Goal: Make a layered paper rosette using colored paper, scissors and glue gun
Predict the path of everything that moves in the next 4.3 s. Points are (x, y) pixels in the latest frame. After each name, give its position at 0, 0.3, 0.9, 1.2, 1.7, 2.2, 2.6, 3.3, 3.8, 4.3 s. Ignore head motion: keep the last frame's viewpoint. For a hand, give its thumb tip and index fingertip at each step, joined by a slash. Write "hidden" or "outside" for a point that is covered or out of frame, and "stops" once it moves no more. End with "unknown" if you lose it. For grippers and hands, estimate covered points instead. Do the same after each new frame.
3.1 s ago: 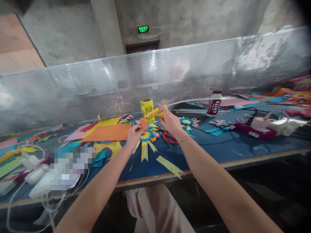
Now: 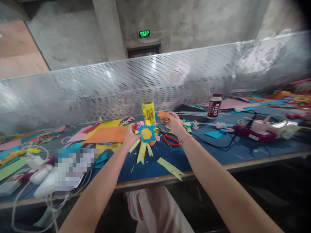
small orange paper strip: (163, 116) (164, 116) (162, 117) (162, 117) (159, 119) (157, 121) (156, 121) (159, 120) (161, 118) (151, 113)
right hand: (165, 115)/(167, 115) (164, 115)/(166, 113) (164, 117)/(165, 113) (164, 116)/(165, 113) (159, 119)/(160, 114) (154, 122)/(155, 119) (154, 122)/(154, 119) (158, 120)/(159, 115) (160, 118)/(163, 114) (151, 116)/(150, 107)

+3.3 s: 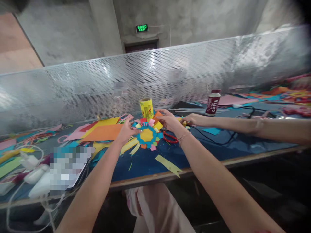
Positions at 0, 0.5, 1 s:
small orange paper strip: (157, 116) (160, 115) (149, 110)
layered paper rosette with yellow tails: (146, 135) (148, 136) (142, 128)
right hand: (156, 117)/(157, 112) (158, 115)/(161, 111) (149, 112)/(148, 104)

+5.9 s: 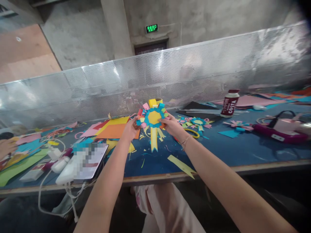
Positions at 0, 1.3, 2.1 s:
right hand: (157, 121)/(161, 116) (159, 120)/(167, 119) (156, 123)/(159, 120)

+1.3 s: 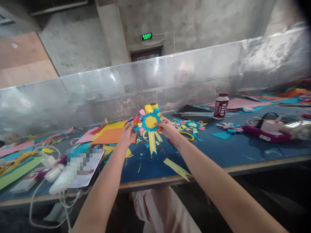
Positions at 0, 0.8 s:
left hand: (135, 122)/(134, 122) (142, 128)/(138, 120)
right hand: (154, 125)/(162, 123) (151, 127)/(155, 124)

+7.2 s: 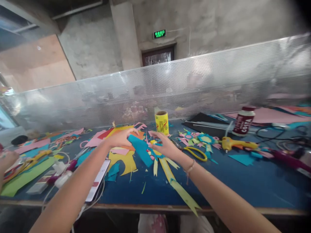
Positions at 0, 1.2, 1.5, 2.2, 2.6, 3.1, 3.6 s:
blue paper sheet: (141, 149) (148, 135) (141, 132) (130, 131) (138, 129) (139, 129) (144, 134)
red-handled scissors: hidden (185, 156) (184, 151) (169, 155) stops
left hand: (132, 146)/(139, 136) (148, 139)/(145, 141) (142, 137)/(140, 138) (138, 134)/(136, 140) (142, 136)/(142, 141) (143, 136)/(143, 142) (144, 138)/(144, 141)
right hand: (150, 145)/(149, 137) (186, 156)/(186, 156) (184, 148)/(186, 151) (162, 152)/(166, 150) (159, 152)/(164, 153) stops

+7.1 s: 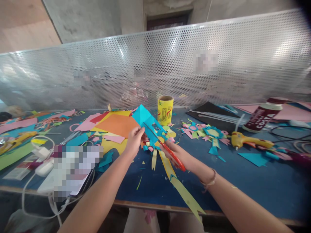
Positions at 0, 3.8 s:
blue paper sheet: (148, 123) (158, 134)

